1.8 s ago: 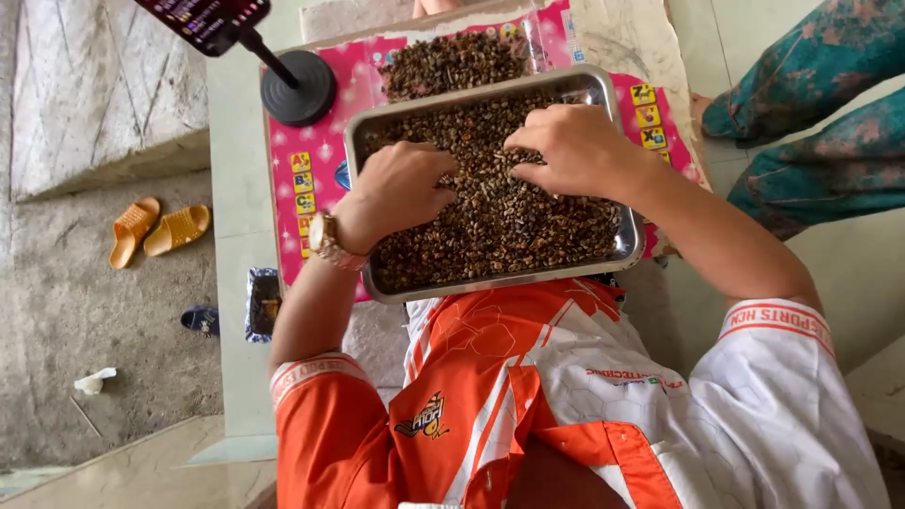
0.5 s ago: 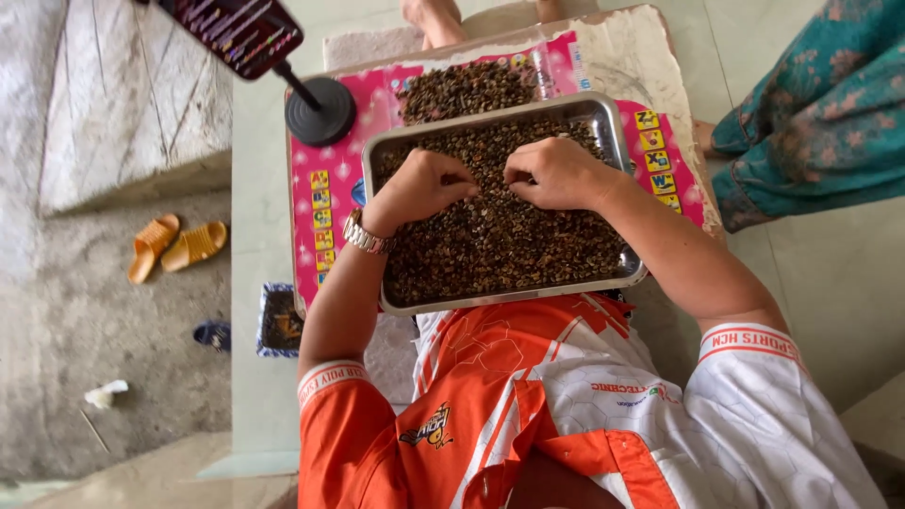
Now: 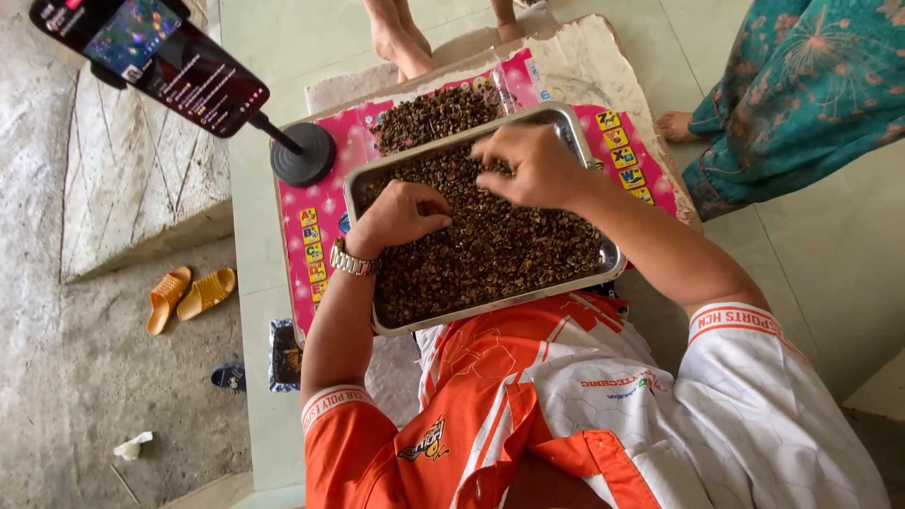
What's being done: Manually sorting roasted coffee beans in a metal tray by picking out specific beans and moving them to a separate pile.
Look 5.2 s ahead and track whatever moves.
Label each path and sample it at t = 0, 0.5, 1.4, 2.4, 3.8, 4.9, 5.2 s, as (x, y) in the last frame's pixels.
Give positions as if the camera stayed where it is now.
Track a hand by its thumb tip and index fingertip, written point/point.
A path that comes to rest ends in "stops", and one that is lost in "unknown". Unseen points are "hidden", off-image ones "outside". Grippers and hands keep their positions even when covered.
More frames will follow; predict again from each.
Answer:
black smartphone: hidden (801, 39) (495, 140) (505, 126) (549, 110) (493, 124) (475, 123)
left hand: (445, 221)/(448, 213) (440, 226)/(443, 215) (449, 132)/(441, 85) (432, 113)/(433, 101) (528, 172)/(546, 168) (441, 88)/(461, 90) (408, 89)/(425, 86)
right hand: (484, 176)/(477, 156) (796, 65)/(693, 3) (550, 131)/(474, 163) (608, 81)/(511, 106) (605, 53)/(511, 62) (541, 89)/(455, 102) (521, 118)/(447, 112)

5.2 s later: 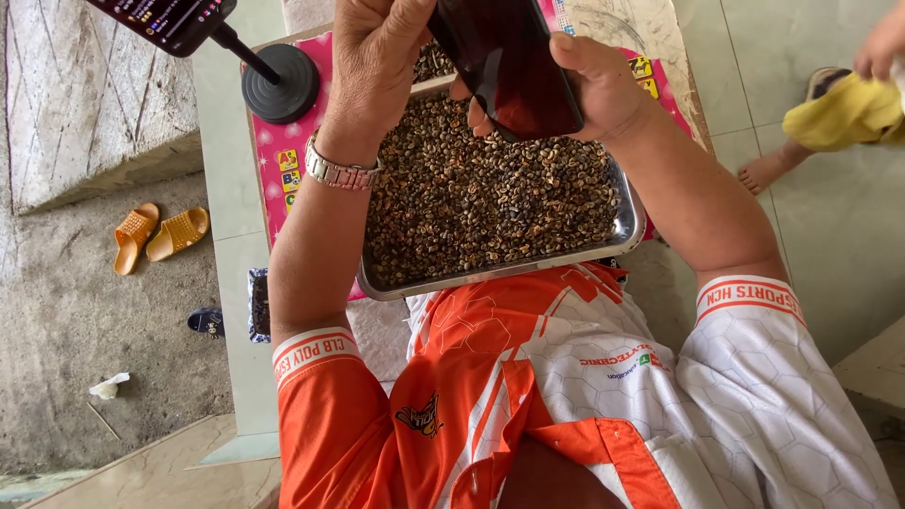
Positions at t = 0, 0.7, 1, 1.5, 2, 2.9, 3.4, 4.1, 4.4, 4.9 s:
black smartphone: (502, 51) (511, 55) (520, 46) (525, 36) (517, 41) (480, 53) (520, 47) (553, 47) (563, 47) (560, 50)
left hand: outside outside/(477, 9) (472, 7)/outside (500, 111)/outside (483, 104)/(462, 2) (508, 109)/(427, 13) (536, 102)/outside (567, 101)/outside (521, 98)/(511, 2) (531, 81)/(525, 17)
right hand: (562, 46)/(466, 37) (583, 25)/(468, 57) outside/(470, 49) (590, 5)/outside (580, 24)/(489, 21) (538, 49)/(476, 39) (575, 43)/(512, 28) (611, 36)/(552, 28) (630, 24)/(527, 19) (622, 37)/(539, 28)

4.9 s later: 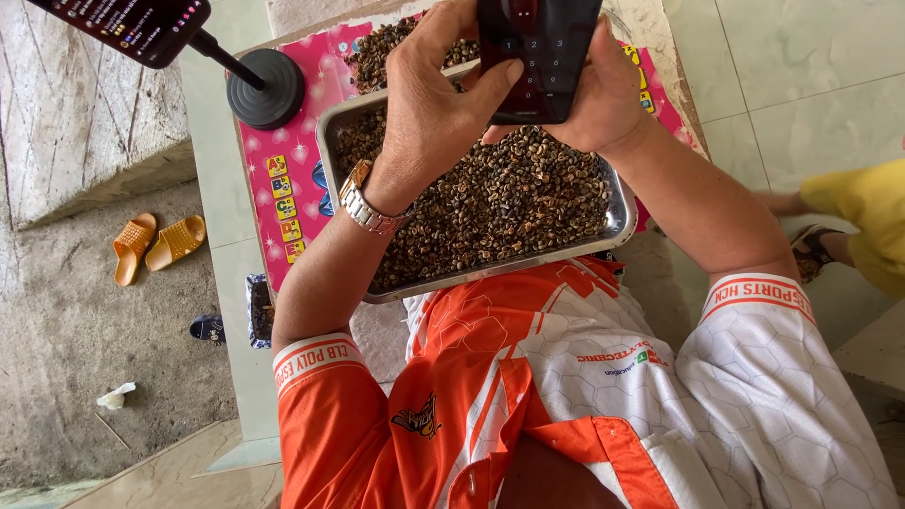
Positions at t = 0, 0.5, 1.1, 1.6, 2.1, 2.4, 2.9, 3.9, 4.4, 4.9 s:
left hand: (511, 73)/(500, 7) (528, 72)/outside (505, 86)/outside (515, 93)/outside (545, 83)/outside (530, 99)/outside (517, 77)/outside (409, 215)/(403, 168) (444, 188)/(444, 188) (412, 152)/(412, 139)
right hand: (601, 24)/(517, 18) (584, 31)/(517, 26) (602, 34)/(514, 18) (607, 26)/(525, 16) (590, 35)/(533, 22) (610, 27)/(538, 20) (608, 32)/(523, 16) unknown

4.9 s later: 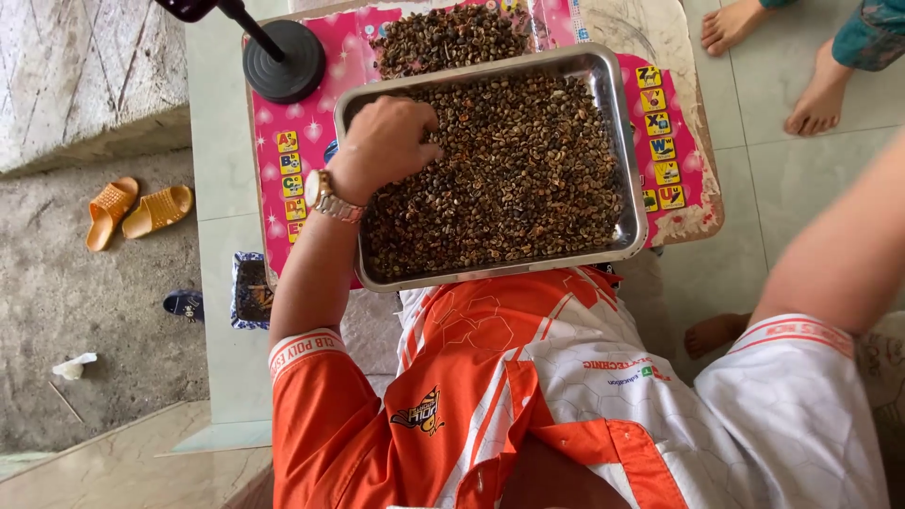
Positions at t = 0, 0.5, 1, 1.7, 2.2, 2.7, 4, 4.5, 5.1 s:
left hand: (432, 146)/(432, 133) (453, 157)/(457, 158) (431, 113)/(436, 114) (459, 148)/(464, 144) (463, 184)/(463, 168) (466, 203)/(461, 181) (438, 125)/(455, 90) (446, 178)/(453, 152) (457, 196)/(458, 181)

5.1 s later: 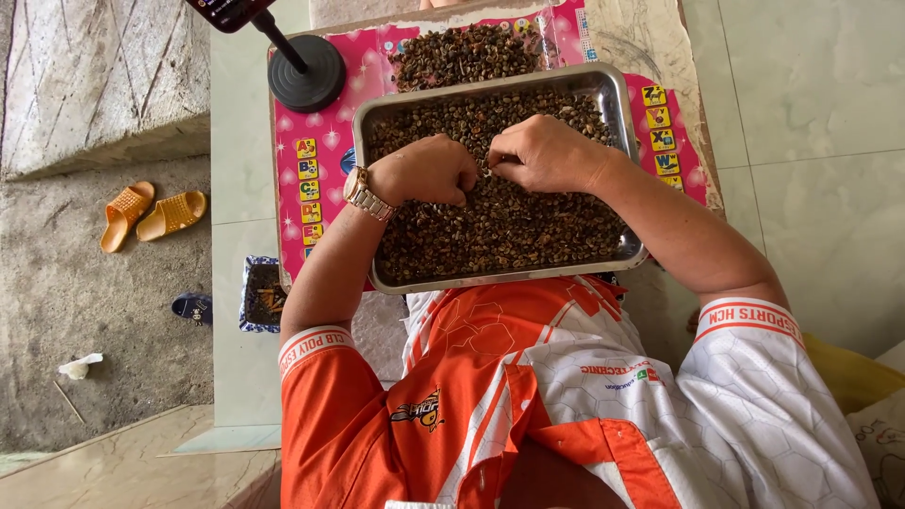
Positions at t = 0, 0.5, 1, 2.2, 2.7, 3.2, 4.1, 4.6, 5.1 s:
left hand: (464, 207)/(465, 192) (435, 77)/(437, 59) (453, 126)/(457, 103) (446, 156)/(448, 157) (440, 134)/(449, 118) (456, 183)/(459, 177) (423, 68)/(425, 40) (455, 212)/(461, 188) (461, 202)/(462, 194)
right hand: (499, 167)/(503, 170) (508, 162)/(504, 161) (502, 156)/(502, 154) (499, 49)/(496, 38) (495, 163)/(490, 131) (504, 170)/(505, 170) (516, 30)/(510, 11) (503, 212)/(495, 182) (497, 177)/(500, 180)

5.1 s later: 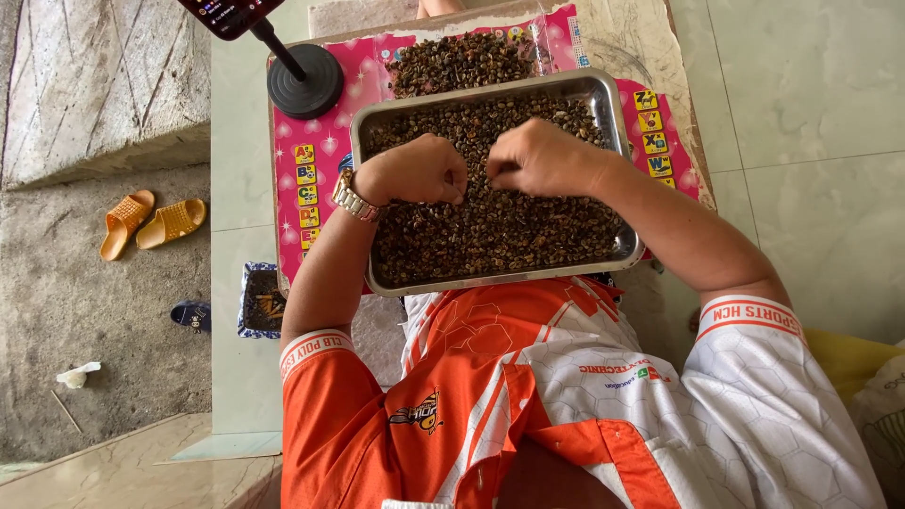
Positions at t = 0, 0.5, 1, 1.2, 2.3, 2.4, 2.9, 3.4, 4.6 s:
left hand: (459, 205)/(460, 196) (446, 189)/(448, 187) (439, 90)/(437, 58) (442, 114)/(450, 92) (465, 204)/(465, 193) (464, 193)/(463, 190) (461, 195)/(474, 174) (448, 149)/(464, 144) (470, 202)/(470, 194)
right hand: (494, 179)/(498, 182) (487, 55)/(483, 33) (499, 183)/(483, 161) (503, 184)/(489, 162) (492, 176)/(494, 173) (492, 170)/(493, 168) (491, 156)/(504, 163) (504, 189)/(500, 174) (501, 205)/(500, 186)

